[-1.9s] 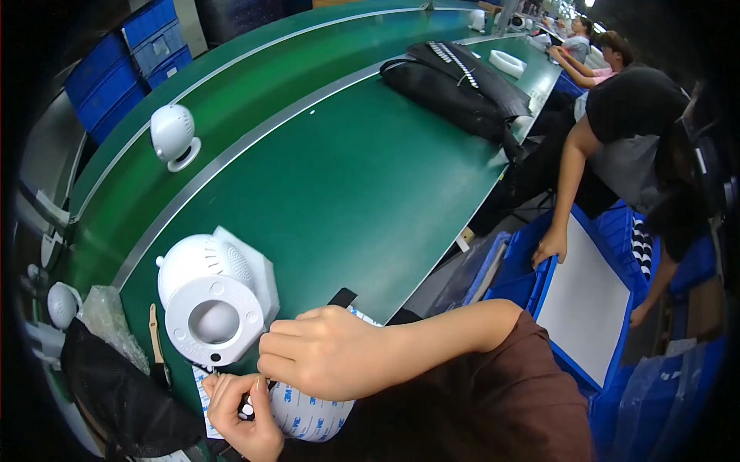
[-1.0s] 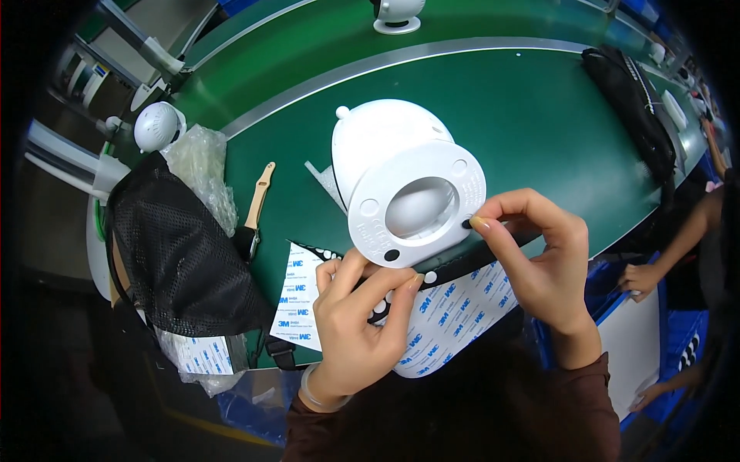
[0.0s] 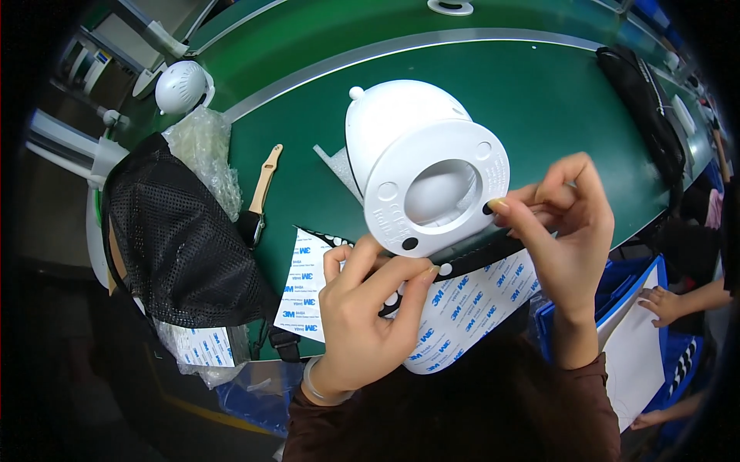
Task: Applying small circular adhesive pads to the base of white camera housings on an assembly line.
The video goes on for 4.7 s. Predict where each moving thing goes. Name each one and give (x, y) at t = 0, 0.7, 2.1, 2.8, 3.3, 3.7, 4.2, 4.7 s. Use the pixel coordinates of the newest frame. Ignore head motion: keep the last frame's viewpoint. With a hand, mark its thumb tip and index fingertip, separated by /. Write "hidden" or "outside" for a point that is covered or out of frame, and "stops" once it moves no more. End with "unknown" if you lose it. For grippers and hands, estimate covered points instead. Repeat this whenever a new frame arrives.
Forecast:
white camera housing: (425, 169) (426, 171) (432, 167) (444, 169) (444, 169) (444, 169) (414, 168) (404, 182)
3M adhesive pad sheet: (465, 303) (466, 346) (467, 305) (455, 328) (465, 338) (462, 338) (455, 308) (454, 314)
left hand: (424, 281)/(422, 272) (441, 315)/(445, 313) (424, 266)/(424, 256) (398, 296)/(402, 286) (430, 297)/(434, 290) (428, 291)/(432, 283) (418, 263)/(421, 255) (420, 265)/(424, 255)
right hand: (502, 203)/(526, 170) (483, 308)/(486, 300) (509, 147)/(511, 144) (518, 260)/(506, 248) (482, 290)/(486, 279) (483, 288)/(486, 276) (444, 184)/(443, 172) (434, 183)/(444, 169)

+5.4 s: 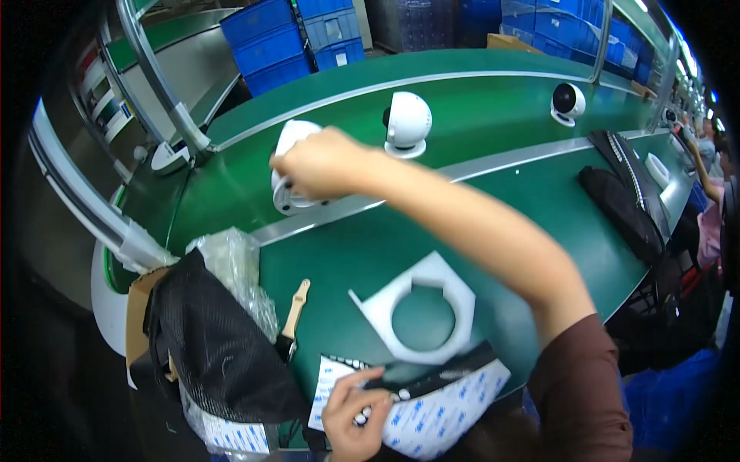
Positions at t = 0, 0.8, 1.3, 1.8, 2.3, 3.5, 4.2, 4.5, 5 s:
white camera housing: (298, 165) (337, 148) (392, 144) stops
white camera housing: (406, 122) (406, 122) (453, 112) (446, 268) (430, 313) (434, 321) stops
3M adhesive pad sheet: (442, 407) (453, 399) (456, 385) (447, 399) (451, 396) (450, 411) (472, 427) (452, 424) (449, 430)
left hand: (381, 402)/(383, 398) (394, 403)/(393, 398) (377, 403)/(380, 396) (401, 386)/(401, 381) (410, 373)/(408, 366) (408, 393)/(404, 393) (453, 392)/(452, 390) (406, 387)/(409, 382) (411, 386)/(406, 388)
right hand: (301, 183)/(294, 172) (365, 183)/(364, 181) (442, 131)/(461, 89) (432, 242)/(431, 218) (446, 272)/(462, 248) (679, 231)/(677, 211) (486, 392)/(490, 387) (459, 398)/(465, 394) (451, 394)/(463, 389)

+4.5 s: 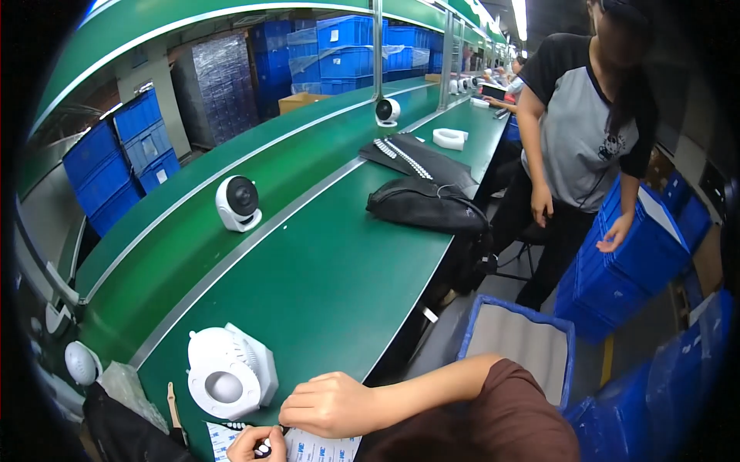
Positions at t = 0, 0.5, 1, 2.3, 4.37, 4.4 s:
3M adhesive pad sheet: (318, 446) (315, 451) (307, 451) (288, 441) (296, 451) (298, 451)
right hand: (292, 421)/(291, 415) (281, 420)/(284, 412) (291, 415)/(279, 408) (251, 389)/(235, 377) (290, 411)/(275, 410) (291, 410)/(274, 410)

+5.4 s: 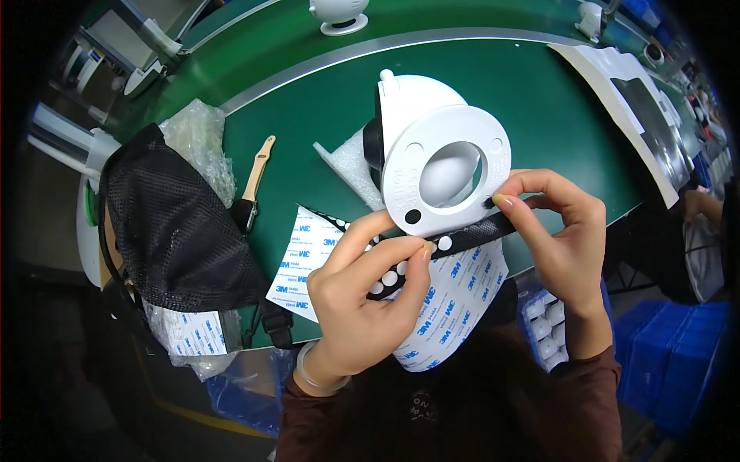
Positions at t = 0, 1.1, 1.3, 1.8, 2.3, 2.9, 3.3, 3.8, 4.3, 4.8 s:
3M adhesive pad sheet: (453, 295) (455, 334) (465, 334) (462, 335) (443, 338) (458, 297) (457, 295) (446, 317) (454, 329) (450, 331)
left hand: (421, 255)/(420, 241) (432, 299)/(439, 279) (443, 296)/(447, 282) (424, 276)/(421, 267) (401, 274)/(399, 265) (418, 257)/(418, 241) (417, 256)/(417, 240) (397, 283)/(401, 261) (426, 280)/(431, 262) (423, 279)/(423, 265)
right hand: (503, 202)/(504, 195) (484, 287)/(483, 271) (492, 285)/(491, 279) (484, 283)/(484, 261) (453, 273)/(461, 261) (513, 151)/(511, 146) (504, 149)/(506, 147) (497, 255)/(498, 229) (479, 282)/(481, 265) (474, 273)/(481, 260)

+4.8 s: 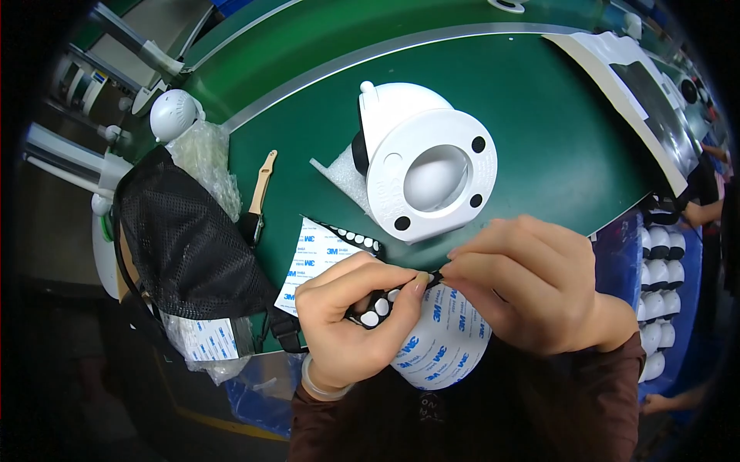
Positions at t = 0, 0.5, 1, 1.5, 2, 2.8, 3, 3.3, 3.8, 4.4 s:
white camera housing: (425, 162) (419, 161) (414, 162) (423, 153) (298, 14) outside stops
white camera housing: (176, 115) (176, 115) (176, 115) (176, 115) (176, 115) (176, 115) (230, 26) (239, 34) (430, 165) (430, 165)
3M adhesive pad sheet: (442, 335) (442, 305) (439, 306) (428, 305) (415, 320) (415, 311) (415, 313) (408, 310) (427, 322) (465, 344)
small black round pad: hidden (419, 166) (401, 166) hidden hidden hidden hidden hidden hidden hidden
left hand: (416, 285)/(414, 272) (411, 257)/(407, 246) (414, 256)/(411, 245) (397, 258)/(394, 247) (379, 292)/(380, 283) (378, 298)/(375, 289) (375, 291)/(375, 280) (366, 275)/(367, 265) (387, 281)/(385, 266) (445, 295)/(442, 285)
right hand: (465, 278)/(468, 265) (446, 164)/(449, 152) (421, 160)/(423, 151) (388, 126)/(397, 117) (314, 31)/(316, 24) (319, 43)/(291, 21) (272, 74)/(258, 18) (292, 17)/(314, 29) (429, 87)/(421, 88) (495, 293)/(494, 276)

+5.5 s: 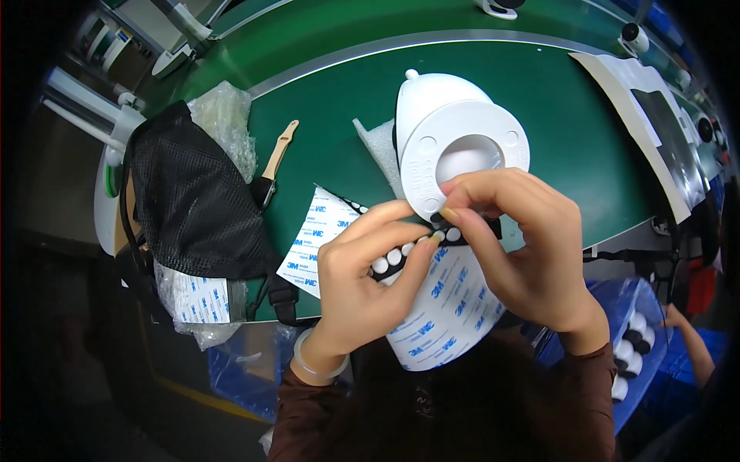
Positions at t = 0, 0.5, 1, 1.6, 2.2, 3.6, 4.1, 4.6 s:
3M adhesive pad sheet: (446, 300) (443, 297) (450, 325) (499, 333) (477, 345) (459, 303) (452, 337) (464, 345)
left hand: (429, 247)/(427, 232) (433, 239)/(430, 223) (417, 279)/(423, 260) (475, 278)/(473, 271) (440, 271)/(433, 263) (433, 247)/(434, 238) (406, 286)/(413, 271) (437, 288)/(442, 274)
right hand: (467, 216)/(467, 203) (464, 205)/(462, 196) (498, 272)/(501, 251) (535, 280)/(548, 270) (494, 272)/(508, 268) (510, 200)/(511, 193) (526, 249)/(528, 210) (500, 282)/(505, 264)

